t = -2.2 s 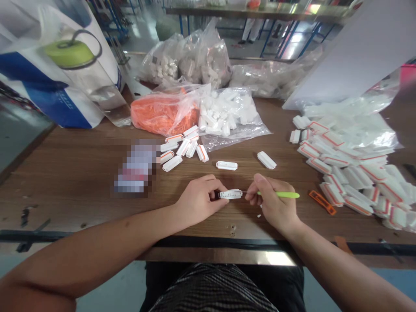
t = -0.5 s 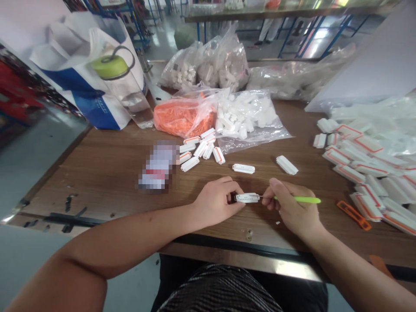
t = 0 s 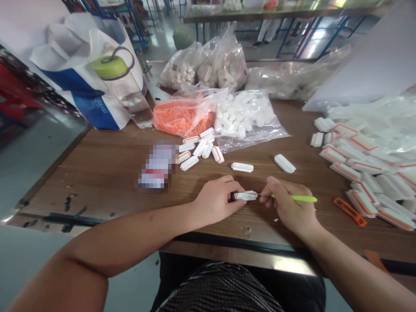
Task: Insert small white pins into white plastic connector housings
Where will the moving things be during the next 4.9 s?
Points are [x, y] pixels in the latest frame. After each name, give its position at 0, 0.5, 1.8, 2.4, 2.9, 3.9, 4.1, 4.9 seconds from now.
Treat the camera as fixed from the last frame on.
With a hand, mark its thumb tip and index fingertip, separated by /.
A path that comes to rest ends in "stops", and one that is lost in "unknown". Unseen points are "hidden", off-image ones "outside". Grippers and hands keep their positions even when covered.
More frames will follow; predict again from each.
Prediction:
green-handled pick tool: [295, 198] [298, 197] [295, 206] [296, 208] [293, 202] [294, 202] [303, 199] [291, 202]
right hand: [267, 176]/[263, 199] [269, 176]/[265, 199] [267, 185]/[261, 204] [267, 184]/[262, 205] [266, 181]/[261, 204] [267, 180]/[262, 202] [273, 175]/[266, 198] [263, 181]/[261, 202]

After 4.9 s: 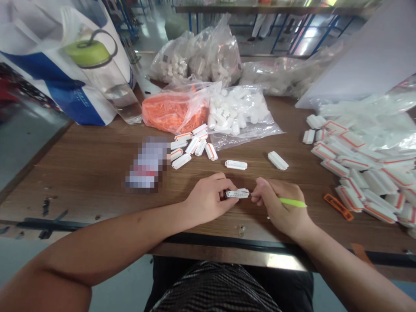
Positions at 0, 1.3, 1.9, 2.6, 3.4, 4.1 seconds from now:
green-handled pick tool: [285, 201] [287, 206] [290, 202] [293, 204] [295, 199] [292, 199]
right hand: [257, 180]/[255, 201] [259, 185]/[255, 204] [261, 180]/[257, 202] [263, 181]/[257, 202] [265, 176]/[259, 199] [264, 177]/[258, 199]

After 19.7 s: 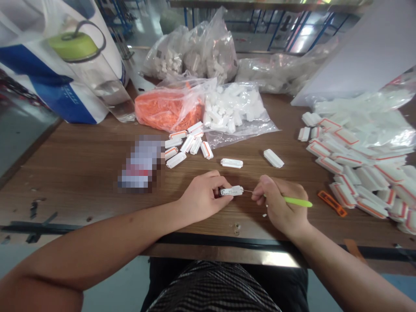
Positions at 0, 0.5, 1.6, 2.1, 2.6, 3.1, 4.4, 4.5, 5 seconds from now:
white plastic connector housing: [232, 191] [232, 192] [247, 169] [258, 182] [255, 180] [260, 189] [260, 192] stops
green-handled pick tool: [289, 200] [286, 200] [285, 165] stops
orange plastic frame: [332, 203] [332, 203] [332, 203] [336, 202] [332, 194] [305, 190] [269, 195] [268, 195] [268, 198]
left hand: [231, 195]/[232, 193] [231, 195]/[232, 192] [251, 173]/[254, 167] [263, 189]/[261, 180] [260, 187]/[258, 179] [268, 199]/[260, 182] [272, 206]/[262, 187] [272, 205]/[263, 187] [272, 209]/[266, 191]
right hand: [261, 177]/[255, 199] [257, 177]/[252, 199] [325, 186]/[314, 184] [332, 187]/[327, 191] [333, 192]/[334, 200] [309, 190]/[302, 195] [265, 193]/[263, 192] stops

